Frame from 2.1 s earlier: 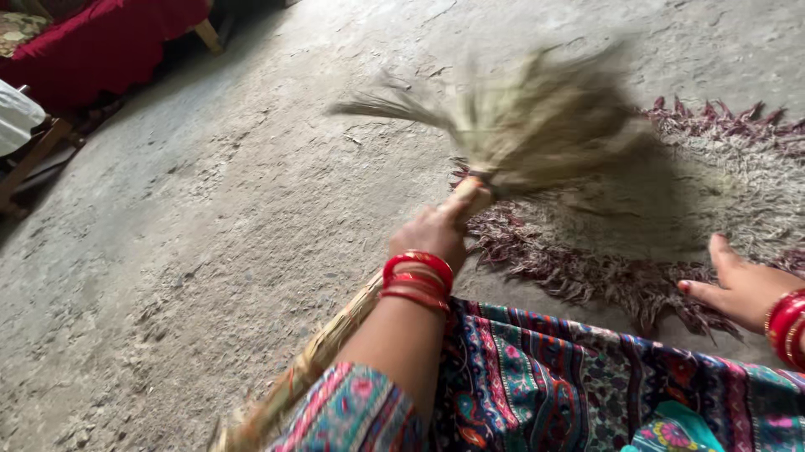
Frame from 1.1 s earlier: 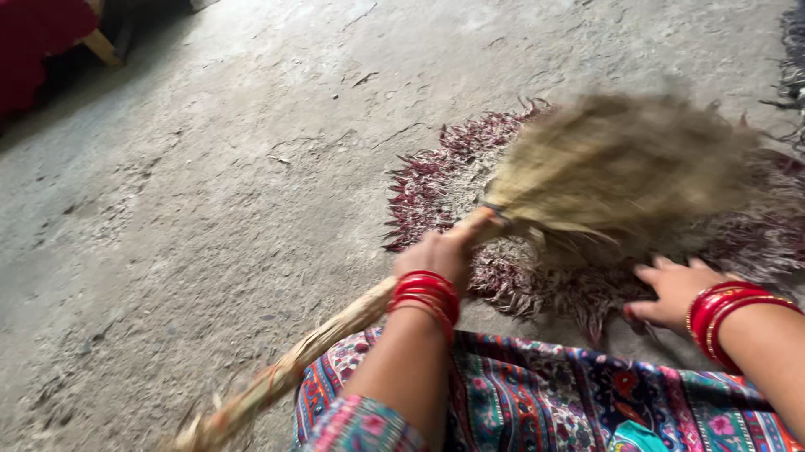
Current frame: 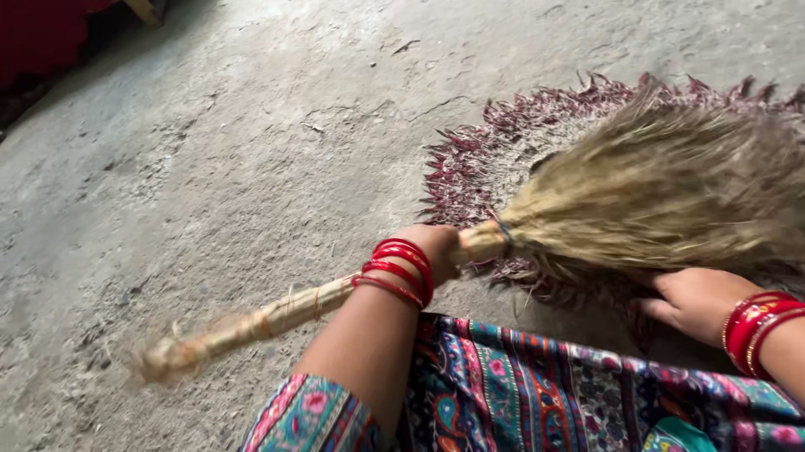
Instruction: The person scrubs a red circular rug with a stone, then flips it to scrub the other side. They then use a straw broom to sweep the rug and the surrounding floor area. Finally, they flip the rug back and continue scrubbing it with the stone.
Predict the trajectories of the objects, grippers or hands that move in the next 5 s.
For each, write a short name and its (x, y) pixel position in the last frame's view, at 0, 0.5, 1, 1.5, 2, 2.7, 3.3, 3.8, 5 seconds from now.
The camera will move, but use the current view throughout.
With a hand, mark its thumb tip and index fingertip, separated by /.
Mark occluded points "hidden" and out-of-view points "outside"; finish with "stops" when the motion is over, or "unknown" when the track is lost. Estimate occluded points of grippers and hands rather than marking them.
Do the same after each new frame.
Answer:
straw broom: (503, 236) (484, 251) (454, 229) (458, 191) (429, 183) (489, 176) (485, 163) (500, 181) (428, 208)
left hand: (459, 276)/(454, 255) (433, 264)/(433, 253) (431, 274)/(428, 269) (442, 255)/(433, 225) (428, 238)/(404, 187) (483, 216)/(458, 180) (470, 205)/(472, 166) (475, 216)/(491, 176) (418, 247)/(405, 215)
right hand: (641, 309)/(655, 295) (605, 288)/(617, 262) (627, 292)/(646, 250) (644, 295)/(633, 239) (664, 268)/(666, 227) (716, 285)/(793, 227) (697, 281)/outside (686, 286)/(725, 224) (574, 266)/(599, 214)

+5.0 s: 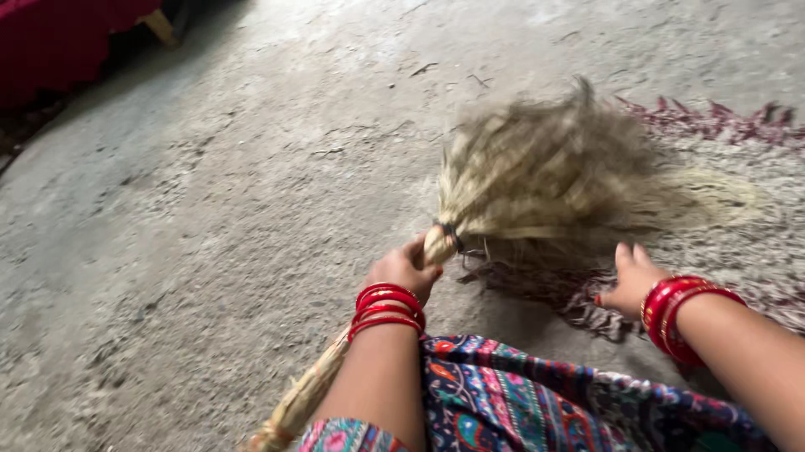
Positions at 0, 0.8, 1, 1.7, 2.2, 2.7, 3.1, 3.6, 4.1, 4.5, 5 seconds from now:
straw broom: (448, 235) (539, 242) (488, 213) (441, 216) (403, 226) (403, 244) stops
red-fringed oval rug: (673, 207) (673, 207) (673, 207) (673, 207) (673, 207) (693, 196) (789, 230) outside outside (779, 173) (720, 187)
left hand: (436, 275)/(421, 240) (514, 275)/(518, 231) (464, 248)/(480, 211) (443, 254)/(430, 218) (415, 272)/(380, 223) (598, 309)/(638, 266) (686, 367)/(732, 241) (639, 275)/(655, 241) (665, 142)/(640, 123) (620, 160)/(600, 67) (554, 261)/(483, 240)
right hand: (595, 297)/(619, 243) (624, 309)/(624, 300) (628, 304)/(602, 272) (617, 307)/(588, 254) (642, 320)/(600, 255) (726, 302)/(724, 280) outside outside outside (737, 183)/(803, 52) (694, 290)/(656, 216)

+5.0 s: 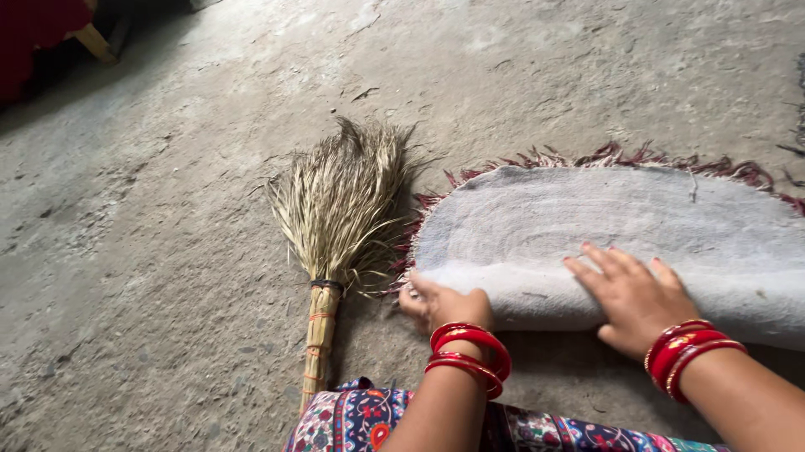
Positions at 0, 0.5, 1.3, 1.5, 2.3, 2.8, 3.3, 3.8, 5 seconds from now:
straw broom: (326, 285) (326, 285) (326, 285) (326, 285) (298, 282) (253, 246) (261, 164) (443, 286) (549, 338)
red-fringed oval rug: (604, 245) (606, 246) (592, 257) (576, 251) (601, 259) stops
left hand: (477, 297)/(410, 276) (504, 272)/(458, 259) (440, 228)/(438, 230) (419, 225)/(416, 225) (329, 305)/(329, 260) (299, 282)/(288, 224) (287, 190)/(309, 142) (439, 315)/(472, 254) (471, 346)/(485, 319)
right hand: (601, 330)/(567, 256) (576, 333)/(548, 250) (551, 321)/(552, 274) (539, 287)/(539, 250) (441, 332)/(419, 259) (451, 333)/(424, 267) (403, 298)/(402, 247) (603, 283)/(631, 219) (646, 411)/(638, 369)

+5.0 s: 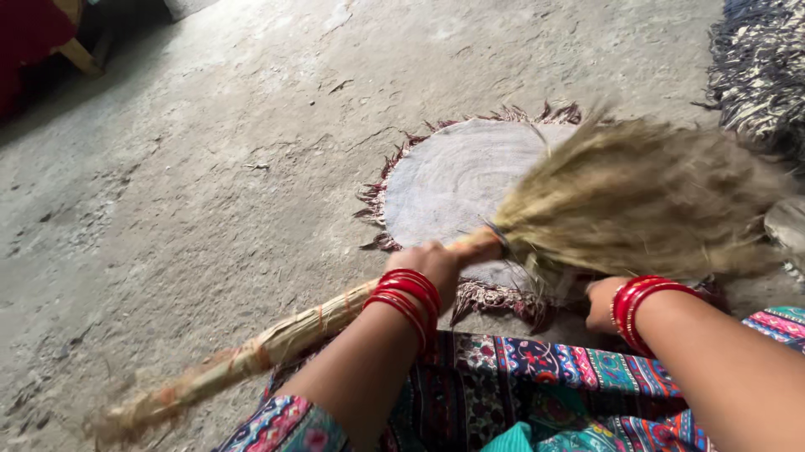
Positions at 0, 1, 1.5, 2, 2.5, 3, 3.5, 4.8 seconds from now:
straw broom: (496, 240) (405, 251) (369, 255) (425, 239) (374, 194) (354, 206) (406, 231) (357, 197)
left hand: (442, 267)/(452, 249) (357, 284)/(390, 245) (327, 304)/(358, 253) (383, 282)/(407, 245) (367, 243)/(365, 219) (336, 243)/(347, 225) (363, 285)/(397, 234) (344, 237)/(358, 210)
right hand: (594, 321)/(588, 293) (595, 294)/(567, 268) (574, 291)/(538, 260) (556, 295)/(554, 274) (566, 296)/(544, 265) (563, 302)/(527, 261) (527, 303)/(520, 266) (473, 280)/(445, 247)

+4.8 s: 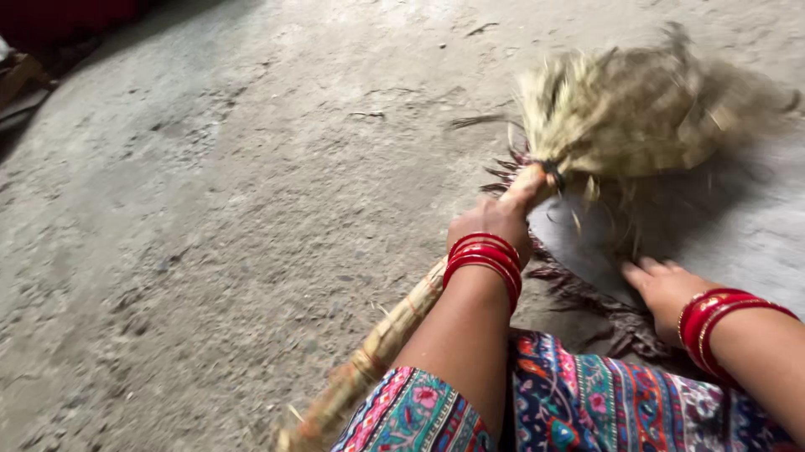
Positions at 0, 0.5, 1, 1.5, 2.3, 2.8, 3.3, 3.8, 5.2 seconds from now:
straw broom: (546, 173) (524, 175) (447, 203) stops
flat grey scrubbing stone: hidden hidden hidden hidden outside outside outside outside (736, 110)
left hand: (514, 227)/(537, 191) (504, 220)/(517, 186) (499, 239)/(498, 181) outside outside outside outside/(778, 186) outside/(777, 151) (729, 165)/(691, 117)
right hand: (667, 311)/(623, 255) (684, 287)/(630, 248) (691, 309)/(632, 253) outside outside outside outside outside (739, 143)/(722, 125)

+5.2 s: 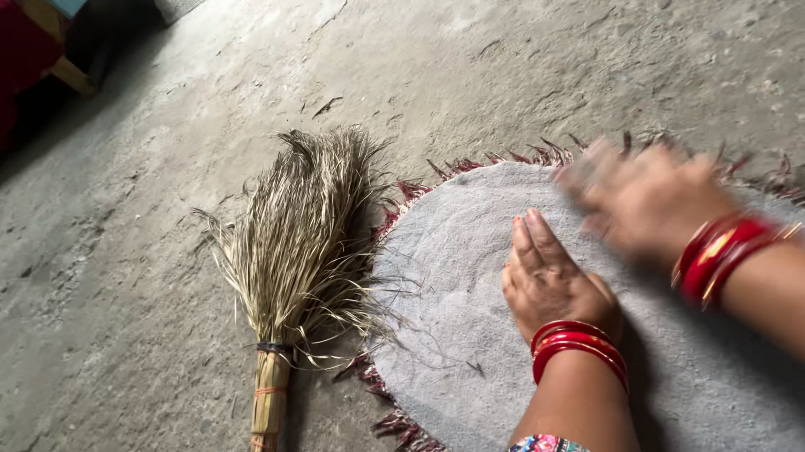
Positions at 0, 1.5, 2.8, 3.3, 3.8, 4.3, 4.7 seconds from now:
flat grey scrubbing stone: (594, 173) (547, 193) (527, 208) (477, 218) (421, 240) (357, 312) (460, 389)
left hand: (584, 262)/(523, 209) (602, 226)/(529, 163) (550, 245)/(556, 202) (491, 255)/(489, 213) (451, 257)/(436, 218) (399, 337)/(371, 284) (497, 430)/(437, 366)
right hand: (602, 219)/(585, 190) (620, 219)/(620, 169) (558, 276)/(573, 217) (554, 276)/(562, 232) (559, 293)/(564, 247) (564, 316)/(561, 260) outside/(674, 396)

